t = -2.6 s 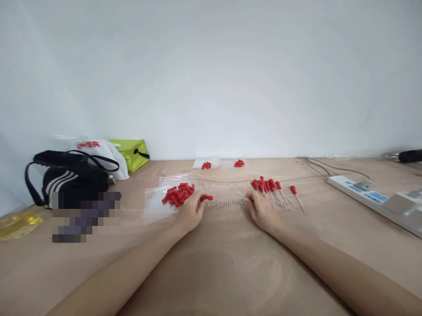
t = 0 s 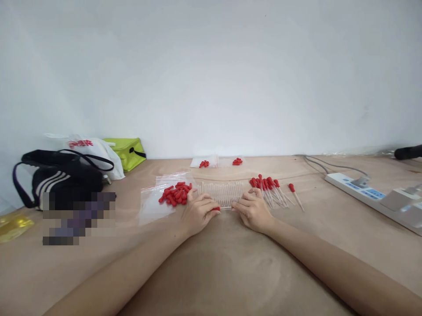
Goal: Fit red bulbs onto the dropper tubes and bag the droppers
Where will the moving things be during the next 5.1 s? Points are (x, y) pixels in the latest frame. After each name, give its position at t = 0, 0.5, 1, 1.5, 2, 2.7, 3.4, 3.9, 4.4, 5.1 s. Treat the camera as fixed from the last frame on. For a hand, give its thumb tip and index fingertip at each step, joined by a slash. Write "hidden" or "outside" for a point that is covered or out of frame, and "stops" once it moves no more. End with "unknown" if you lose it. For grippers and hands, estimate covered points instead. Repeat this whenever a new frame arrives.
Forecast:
red rubber bulb: (216, 209) (215, 207) (248, 184) (244, 185) stops
clear dropper tube: (227, 208) (226, 207) hidden hidden hidden (249, 194) stops
red rubber bulb: hidden hidden hidden hidden hidden hidden (214, 203) (218, 206) (219, 211) (221, 209)
left hand: (220, 210)/(220, 211) (220, 209)/(220, 208) (207, 202)/(207, 195) (185, 187)/(186, 189) (190, 192)/(191, 192) (191, 192)/(185, 189) (216, 206)/(218, 203) (220, 207)/(222, 208) (221, 211)/(222, 214) (222, 210)/(226, 209)
right hand: (235, 208)/(233, 210) (232, 208)/(232, 211) (254, 193)/(251, 191) (246, 190)/(249, 194) (245, 192)/(248, 194) (244, 200)/(247, 203) (239, 206)/(231, 205) (237, 207)/(228, 208) (241, 209)/(232, 211) (233, 210)/(232, 213)

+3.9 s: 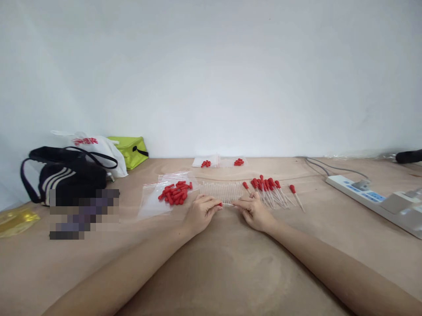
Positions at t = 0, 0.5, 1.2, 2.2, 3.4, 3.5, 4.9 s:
red rubber bulb: (220, 205) (220, 210) (222, 208) (245, 183) stops
red rubber bulb: hidden hidden hidden hidden (199, 190) (207, 188) (219, 208)
clear dropper tube: hidden hidden hidden hidden (245, 191) (242, 193) (230, 208)
left hand: (222, 206)/(224, 207) (222, 210)/(223, 213) (223, 209)/(227, 208) (189, 182)/(190, 185) (203, 190)/(201, 193) (208, 191)/(208, 191) (221, 208)/(222, 211)
right hand: (239, 206)/(229, 207) (243, 209)/(234, 211) (234, 210)/(233, 212) (241, 189)/(246, 195) (251, 197)/(250, 198) (250, 198)/(245, 198) (242, 208)/(237, 212)

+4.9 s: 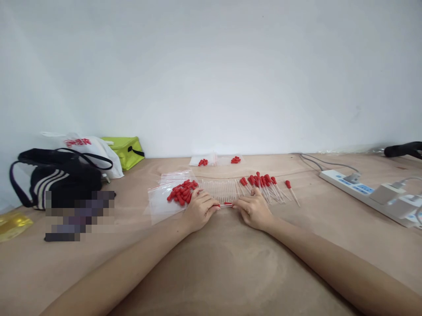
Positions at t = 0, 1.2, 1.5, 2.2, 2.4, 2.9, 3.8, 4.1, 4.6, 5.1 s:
red rubber bulb: (216, 205) (243, 174) (242, 182) stops
clear dropper tube: (228, 205) (251, 182) (247, 192) hidden hidden hidden hidden hidden hidden hidden
clear dropper tube: hidden hidden hidden (201, 191) (201, 191) (202, 190) (216, 202) (217, 204) (220, 205) (221, 208)
left hand: (219, 206)/(219, 209) (210, 203)/(209, 194) (210, 203)/(209, 199) (200, 188)/(198, 188) (200, 185)/(196, 189) (203, 186)/(198, 187) (211, 202)/(215, 203) (212, 204)/(216, 204) (213, 207)/(219, 205) (210, 208)/(220, 209)
right hand: (239, 205)/(234, 209) (253, 181)/(253, 187) (254, 187)/(252, 187) (227, 204)/(234, 204) (228, 205)/(235, 206) (229, 204)/(236, 205) (229, 204)/(225, 202) (229, 205)/(224, 204) (227, 207)/(225, 208) (227, 213)/(224, 211)

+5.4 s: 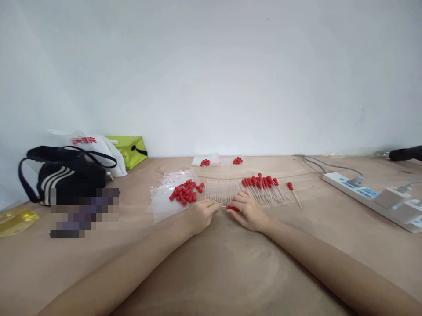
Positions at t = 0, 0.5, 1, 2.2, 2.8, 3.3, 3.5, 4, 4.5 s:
red rubber bulb: (232, 209) (236, 210) (237, 199) (252, 178) hidden hidden hidden hidden hidden
clear dropper tube: (223, 207) (223, 209) (224, 203) (258, 188) hidden hidden hidden hidden hidden
red rubber bulb: hidden hidden hidden (193, 197) (195, 196) (214, 209) (214, 208) (215, 201) (218, 206)
clear dropper tube: hidden hidden hidden hidden (241, 193) (238, 192) (229, 199) (229, 201) (229, 205)
left hand: (216, 209)/(224, 209) (217, 208)/(217, 211) (218, 205)/(219, 210) (200, 198)/(195, 194) (197, 195)/(193, 195) (211, 209)/(210, 210) (216, 212)/(218, 207) (217, 203)/(218, 204) (220, 207)/(222, 210)
right hand: (228, 211)/(226, 209) (230, 213)/(230, 212) (230, 203)/(229, 197) (251, 180)/(255, 179) (243, 189)/(247, 194) (242, 193)/(242, 197) (239, 202)/(233, 200) (236, 203)/(233, 204) (240, 205)/(231, 207)

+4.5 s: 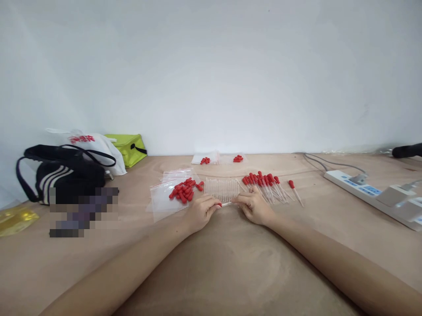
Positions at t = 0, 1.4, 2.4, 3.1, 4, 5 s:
red rubber bulb: (218, 205) (216, 199) (219, 206) (243, 178) hidden hidden
clear dropper tube: (229, 204) (226, 200) (227, 206) (250, 186) hidden hidden
clear dropper tube: hidden hidden hidden hidden (241, 191) (238, 183)
left hand: (220, 205)/(222, 208) (218, 200)/(222, 202) (222, 208)/(223, 209) (213, 201)/(216, 195) (195, 186)/(190, 187) (204, 182)/(199, 185)
right hand: (240, 203)/(231, 206) (233, 202)/(230, 205) (231, 206)/(227, 209) (250, 183)/(251, 182) (245, 186)/(245, 188) (245, 189)/(247, 191)

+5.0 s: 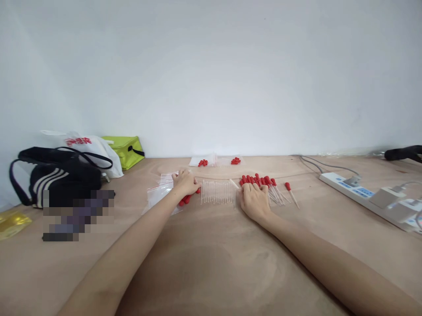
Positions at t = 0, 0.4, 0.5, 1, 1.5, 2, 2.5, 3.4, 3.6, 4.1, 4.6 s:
red rubber bulb: (196, 182) (200, 180) (199, 183) (200, 199) (207, 201) (210, 199) (214, 208) (210, 215) (209, 213) (240, 180) (238, 182)
clear dropper tube: (235, 185) (234, 192) (234, 198) (244, 203) (225, 201) (223, 201) (223, 208) (223, 212) (223, 212) (244, 189) hidden
left hand: (202, 184)/(197, 188) (201, 180)/(199, 182) (201, 185)/(201, 183) (206, 201)/(205, 200) (209, 203)/(210, 199) (209, 201)/(212, 199) (215, 210)/(217, 211) (218, 216)/(218, 217) (218, 217)/(217, 215) (210, 208)/(212, 199) (204, 200)/(203, 197)
right hand: (243, 191)/(244, 193) (247, 198)/(237, 195) (248, 199)/(237, 199) (255, 202)/(248, 205) (235, 204)/(231, 205) (231, 204)/(228, 206) (231, 208)/(228, 212) (229, 212)/(226, 217) (227, 213)/(225, 216) (244, 187)/(244, 185) (238, 188)/(240, 192)

